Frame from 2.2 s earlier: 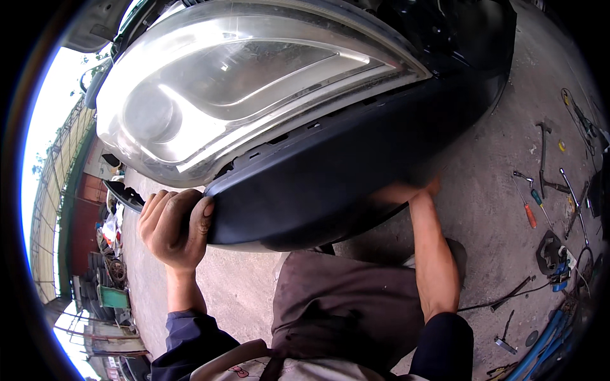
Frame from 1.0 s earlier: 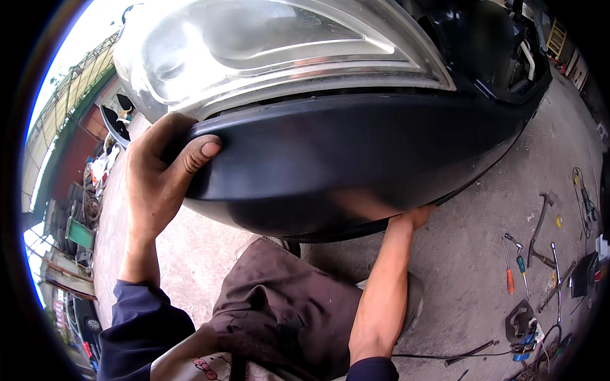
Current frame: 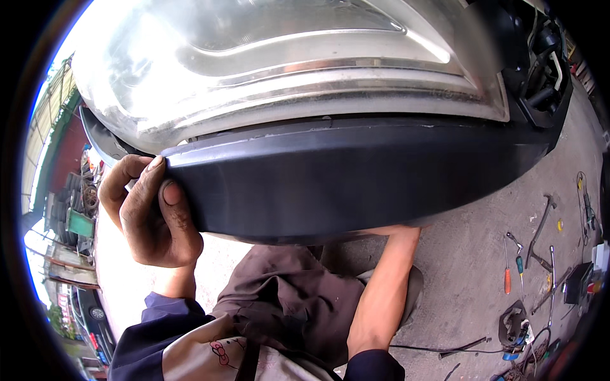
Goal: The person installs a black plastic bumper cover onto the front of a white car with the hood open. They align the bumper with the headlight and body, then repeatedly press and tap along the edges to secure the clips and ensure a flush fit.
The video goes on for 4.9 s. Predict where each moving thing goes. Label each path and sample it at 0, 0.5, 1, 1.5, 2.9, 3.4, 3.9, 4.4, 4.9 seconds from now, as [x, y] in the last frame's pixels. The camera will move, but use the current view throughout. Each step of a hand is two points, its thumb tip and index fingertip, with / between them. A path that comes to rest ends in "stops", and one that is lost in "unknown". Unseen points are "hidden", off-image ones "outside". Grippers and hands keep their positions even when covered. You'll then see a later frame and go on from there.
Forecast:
black plastic bumper cover: [353, 176] [361, 181] [382, 183] [342, 168] [277, 228] [280, 217] [240, 200] [264, 193] [274, 204]
left hand: [165, 190]/[153, 155] [166, 179]/[151, 146] [166, 174]/[156, 144] [163, 154]/[155, 136] [214, 173]/[212, 186] [199, 187]/[182, 147] [127, 142]/[143, 149] [126, 141]/[145, 145] [132, 143]/[149, 151]
right hand: [426, 179]/[429, 189] [422, 182]/[428, 192] [471, 204]/[474, 197] [398, 213]/[408, 210] [360, 164]/[388, 124] [421, 149]/[446, 116] [460, 153]/[459, 119] [457, 149]/[453, 120] [414, 138]/[433, 112]

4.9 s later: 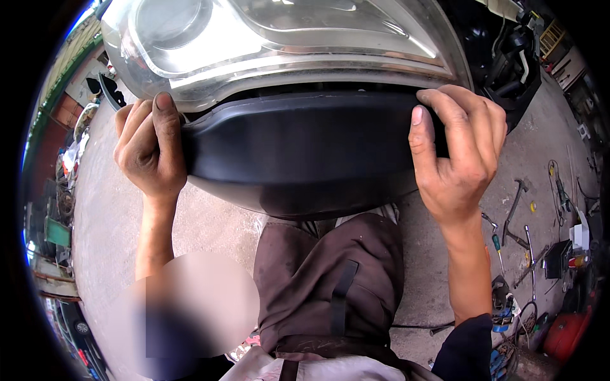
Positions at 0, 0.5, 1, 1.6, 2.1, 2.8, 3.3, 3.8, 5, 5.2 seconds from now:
black plastic bumper cover: [319, 148] [342, 152] [355, 132] [351, 140] [350, 137] [353, 145] [336, 138] [363, 139] [323, 124] [274, 150]
left hand: [169, 96]/[176, 111] [157, 96]/[163, 110] [137, 103]/[159, 113] [155, 77]/[168, 96] [158, 81]/[165, 94] [154, 88]/[167, 111] [140, 85]/[159, 104] [140, 86]/[168, 99] [150, 106]/[142, 73] [147, 112]/[137, 82]
right hand: [417, 105]/[431, 88] [427, 129]/[458, 134] [439, 108]/[455, 135] [332, 300]/[354, 298] [313, 251]/[338, 247] [413, 139]/[433, 170] [417, 130]/[437, 162] [307, 312]/[319, 300] [211, 199]/[234, 190] [154, 279]/[168, 274]

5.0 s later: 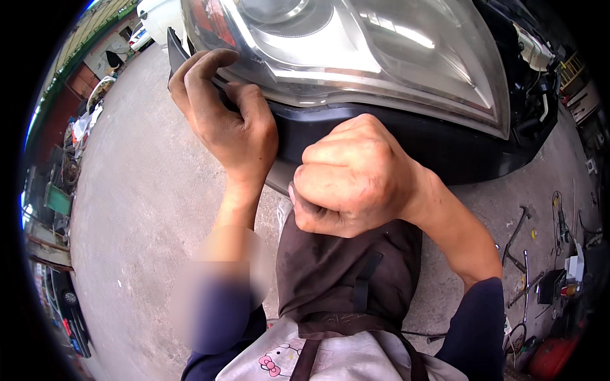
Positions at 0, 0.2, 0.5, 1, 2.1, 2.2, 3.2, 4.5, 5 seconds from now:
black plastic bumper cover: [405, 148] [360, 161] [398, 152] [349, 154] [352, 158] [359, 151] [343, 151] [372, 136] [353, 149]
left hand: [230, 90]/[232, 53] [225, 95]/[225, 61] [196, 68]/[178, 51] [163, 31]/[178, 33] [155, 43]/[151, 34] [154, 43]/[153, 34] [170, 32]/[183, 43] [165, 25]/[176, 40] [168, 25]/[180, 33]
right hand: [298, 196]/[328, 191] [226, 272]/[253, 267] [273, 173]/[307, 179] [408, 164]/[418, 187] [382, 191]/[405, 202] [379, 184]/[403, 193] [217, 226]/[240, 223] [379, 232]/[407, 244] [401, 180]/[429, 185]

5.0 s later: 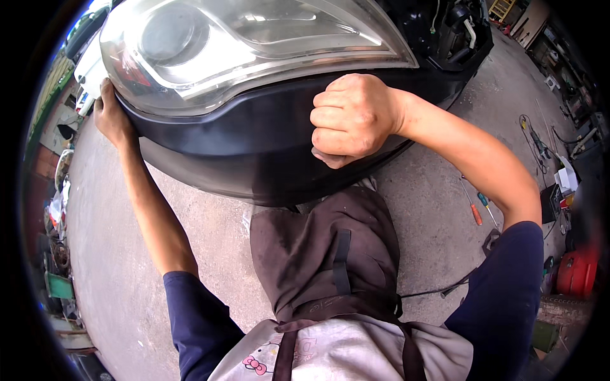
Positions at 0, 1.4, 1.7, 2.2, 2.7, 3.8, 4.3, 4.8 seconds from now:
black plastic bumper cover: [291, 133] [339, 126] [345, 120] [305, 101] [321, 114] [329, 128] [328, 127] [340, 129]
left hand: [103, 81]/[115, 85] [103, 97]/[105, 91] [115, 113]/[119, 103] [107, 112]/[111, 105] [102, 114]/[102, 108] [65, 122]/[72, 111] [77, 129]/[84, 122] [83, 131]/[88, 127]
right hand: [319, 138]/[344, 132] [414, 123]/[416, 130] [413, 125]/[417, 131] [401, 167]/[395, 166] [395, 157]/[380, 158] [398, 157]/[379, 151] [397, 157]/[382, 156] [406, 149]/[406, 146]

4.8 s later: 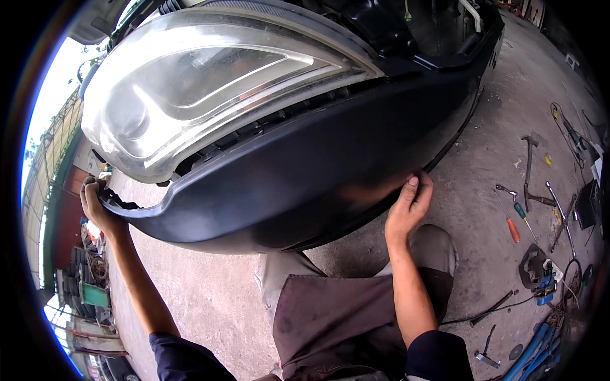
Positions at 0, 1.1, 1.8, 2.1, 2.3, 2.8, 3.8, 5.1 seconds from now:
black plastic bumper cover: [324, 167] [323, 169] [330, 154] [354, 146] [363, 140] [347, 143] [334, 171] [297, 169]
left hand: [94, 185]/[98, 180] [79, 182]/[85, 174] [178, 178]/[170, 150] [258, 141]/[240, 130] [245, 126]/[233, 127] [230, 157]/[230, 138] [106, 205]/[125, 200] [189, 202]/[157, 173]
right hand: [415, 176]/[418, 170] [434, 174]/[421, 169] [419, 165]/[406, 164] [411, 162]/[402, 160] [416, 161]/[404, 159] [416, 169]/[401, 166] [427, 183]/[407, 173] [428, 162]/[420, 161]

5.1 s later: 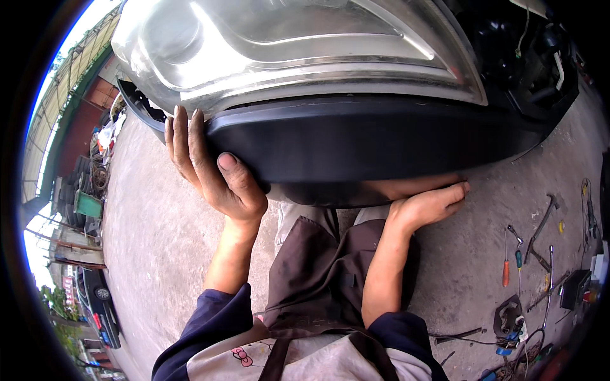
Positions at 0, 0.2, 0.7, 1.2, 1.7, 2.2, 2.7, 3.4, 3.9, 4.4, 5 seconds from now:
black plastic bumper cover: [353, 148] [360, 142] [385, 134] [385, 135] [329, 143] [372, 140] [352, 132] [288, 153] [335, 149] [358, 145] [329, 150]
left hand: [227, 151]/[195, 108] [226, 151]/[194, 107] [223, 155]/[193, 104] [222, 155]/[199, 106] [192, 145]/[184, 115] [133, 64]/[148, 58] [135, 65]/[150, 62] [137, 57]/[158, 53] [140, 53]/[159, 48] [140, 57]/[154, 49] [140, 60]/[160, 62]
right hand: [469, 185]/[460, 178] [472, 189]/[461, 184] [237, 228]/[254, 219] [311, 231]/[350, 239] [191, 202]/[204, 191] [205, 197]/[219, 191] [192, 200]/[207, 185] [427, 146]/[429, 152] [461, 174]/[459, 168] [483, 169]/[480, 168] [454, 187]/[438, 170]

